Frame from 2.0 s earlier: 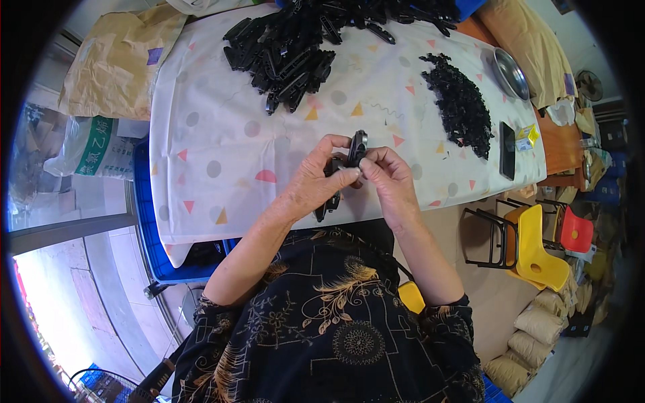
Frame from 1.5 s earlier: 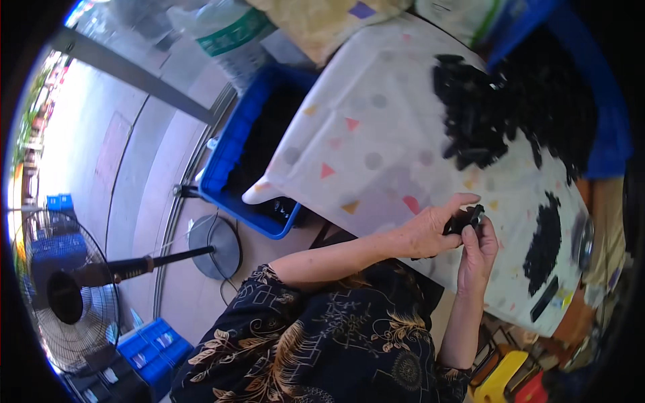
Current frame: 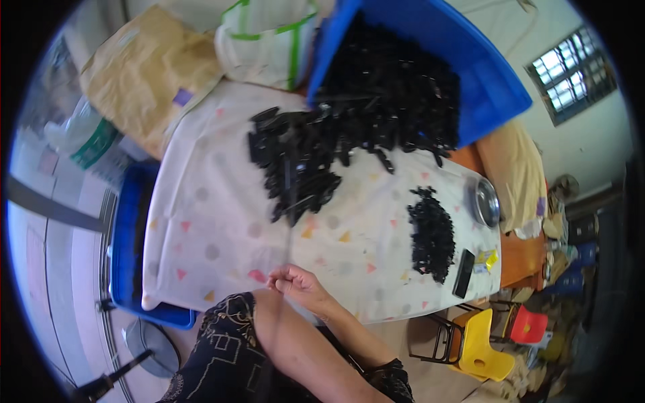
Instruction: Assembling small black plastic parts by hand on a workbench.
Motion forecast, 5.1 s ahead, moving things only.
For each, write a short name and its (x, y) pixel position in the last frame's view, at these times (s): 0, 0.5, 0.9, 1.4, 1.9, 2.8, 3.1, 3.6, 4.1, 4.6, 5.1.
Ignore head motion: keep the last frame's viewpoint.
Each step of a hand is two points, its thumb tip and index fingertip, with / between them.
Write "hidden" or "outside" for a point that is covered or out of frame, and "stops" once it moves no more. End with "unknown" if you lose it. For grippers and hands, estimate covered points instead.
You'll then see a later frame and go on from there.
heap of black oval plastic parts: (297, 159) (297, 159) (297, 159) (347, 131) (339, 140) (322, 171) (323, 173) (307, 179) (313, 183) (316, 179) (316, 187)
left hand: outside (440, 365)/(446, 364) (379, 82)/(369, 59) (355, 77)/(344, 60) (351, 95)/(349, 80) (320, 155)/(321, 131) (346, 128)/(340, 96) (326, 129)/(324, 109) (316, 159)/(319, 141) (361, 248)/(373, 236) (326, 267)/(339, 263)
right hand: (285, 282)/(277, 274) (432, 181)/(431, 177) (455, 147)/(458, 153) (412, 125)/(421, 128) (387, 125)/(399, 125) (362, 159)/(362, 154) (397, 125)/(403, 125) (337, 129)/(338, 125) (410, 182)/(420, 175) (395, 235)/(401, 216) (403, 261)/(414, 246)

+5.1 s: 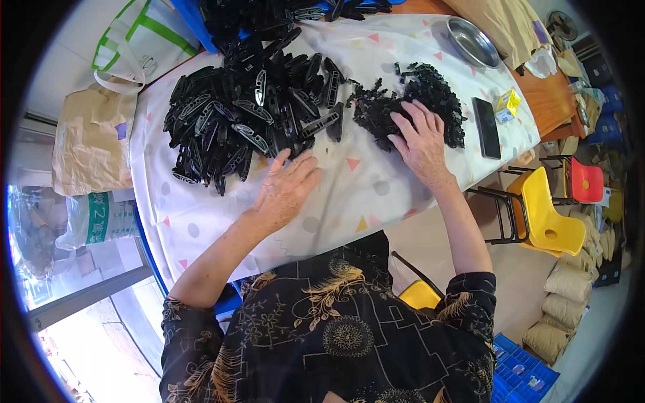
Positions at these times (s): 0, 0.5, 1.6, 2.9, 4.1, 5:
black oval plastic part: hidden hidden (309, 166) (340, 183) hidden (324, 201)
black oval plastic part: hidden hidden hidden hidden (362, 151) (347, 164)
small black clip: hidden hidden hidden hidden (380, 155) (364, 164)
left hand: (304, 185)/(316, 174) (317, 132)/(326, 123) (310, 162)/(312, 156) (341, 202)/(342, 165) (349, 157)/(352, 143) (349, 175)/(356, 154)
right hand: (393, 138)/(395, 115) (389, 153)/(389, 142) (335, 165)/(336, 164) (342, 193)/(342, 174) (379, 159)/(382, 153) (364, 173)/(370, 170)

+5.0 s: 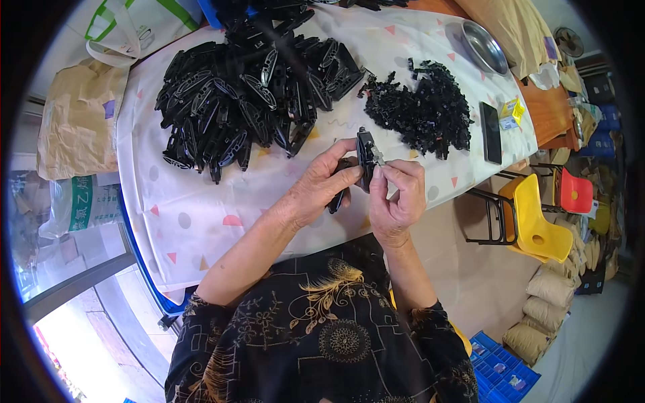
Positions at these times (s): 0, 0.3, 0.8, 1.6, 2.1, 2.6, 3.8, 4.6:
black oval plastic part: (338, 196) (335, 199) (334, 222) (313, 207) (220, 202) (152, 198) stops
black oval plastic part: (366, 159) (367, 168) (370, 207) (332, 185) (214, 205) (156, 220) stops
black oval plastic part: hidden hidden hidden hidden hidden hidden (318, 157) (304, 163)
left hand: (361, 170)/(369, 149) (357, 173)/(366, 155) (365, 194)/(377, 188) (330, 212)/(325, 164) (223, 212)/(218, 185) (243, 157)/(255, 137) (326, 174)/(315, 144) (315, 183)/(296, 149)
right hand: (377, 169)/(386, 167) (390, 172)/(394, 167) (385, 195)/(381, 194) (330, 198)/(326, 176) (314, 190)/(313, 172) (390, 114)/(394, 111) (333, 160)/(329, 162) (316, 169)/(315, 164)

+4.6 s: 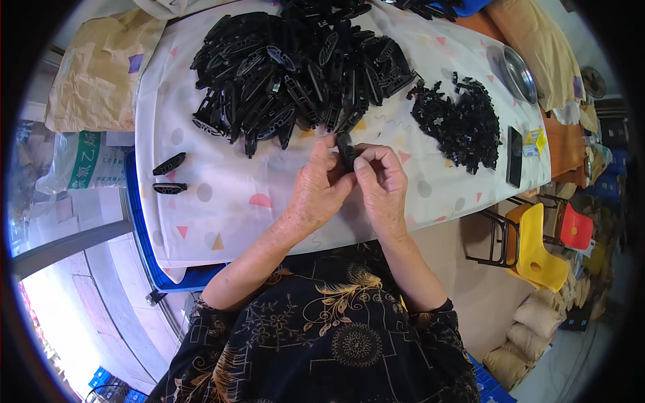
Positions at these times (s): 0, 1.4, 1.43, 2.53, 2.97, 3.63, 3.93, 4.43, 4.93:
black oval plastic part: (347, 153) hidden hidden (350, 184) hidden hidden hidden (191, 198) (191, 198)
black oval plastic part: hidden hidden hidden (373, 145) (373, 149) (373, 177) (322, 178) (230, 182) (230, 182)
black oval plastic part: hidden hidden hidden hidden hidden hidden hidden (361, 132) (365, 150)
small black clip: hidden hidden hidden (392, 145) (380, 152) hidden hidden hidden hidden
small black clip: hidden hidden hidden hidden hidden hidden hidden (435, 126) (405, 148)
left hand: (353, 175)/(339, 138) (284, 105)/(298, 100) (285, 105)/(299, 100) (367, 147)/(375, 134) (371, 160)/(375, 142) (374, 198)/(385, 153) (265, 184)/(266, 163) (339, 135)/(343, 130) (377, 167)/(360, 136)
right hand: (360, 161)/(359, 156) (437, 123)/(438, 115) (435, 123)/(435, 114) (394, 152)/(394, 150) (384, 157)/(385, 154) (378, 188)/(379, 170) (425, 141)/(432, 131) (438, 132)/(438, 128) (409, 153)/(407, 146)

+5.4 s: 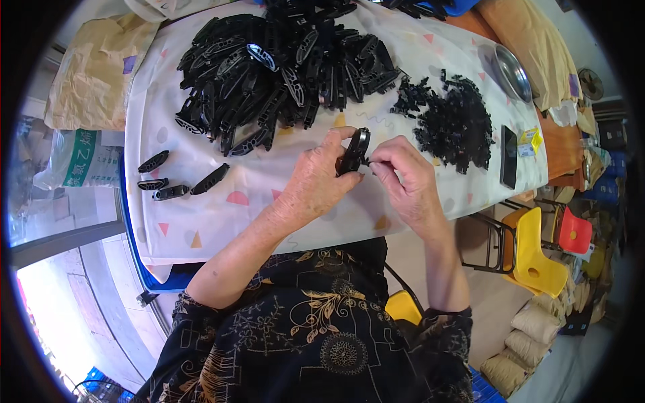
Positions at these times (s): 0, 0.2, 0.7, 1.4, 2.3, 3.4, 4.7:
black oval plastic part: (355, 151) (366, 162) (369, 174) (375, 155) (326, 189) (157, 181) (157, 181)
black oval plastic part: hidden hidden hidden hidden hidden (264, 143) (352, 151)
left hand: (356, 177)/(351, 132) (360, 185)/(364, 141) (368, 190)/(371, 152) (370, 180)/(369, 134) (331, 203)/(337, 166) (253, 152)/(257, 134) (348, 178)/(340, 143)
right hand: (379, 163)/(380, 158) (385, 181)/(381, 173) (388, 181)/(387, 175) (385, 165)/(386, 165) (337, 192)/(335, 172) (423, 139)/(427, 133) (365, 167)/(365, 166)

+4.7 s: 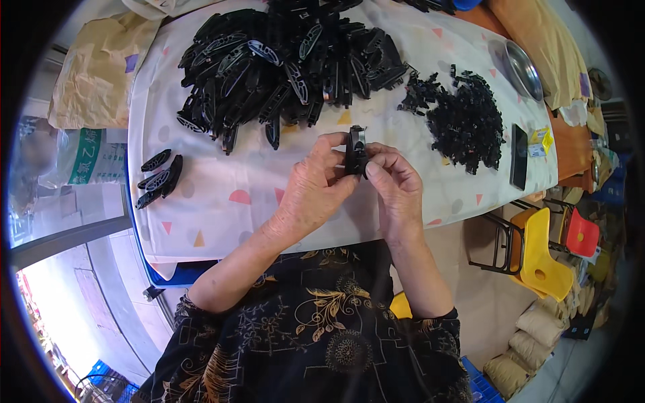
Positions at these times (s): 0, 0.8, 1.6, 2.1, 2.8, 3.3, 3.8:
black oval plastic part: (356, 152) (331, 165) (181, 205) stops
black oval plastic part: hidden hidden hidden hidden (318, 149) (317, 149) (336, 183)
small black clip: hidden hidden hidden (401, 112) (340, 146) (332, 145) hidden
left hand: (353, 178)/(345, 141) (347, 190)/(341, 142) (253, 150)/(256, 129) (264, 112)/(269, 95) (309, 154)/(312, 136) (311, 155)/(317, 137) (330, 185)/(342, 171)
right hand: (370, 168)/(371, 166) (343, 179)/(344, 155) (414, 119)/(414, 105) (404, 122)/(403, 114) (348, 151)/(347, 150) (342, 152)/(341, 153) (365, 192)/(358, 187)

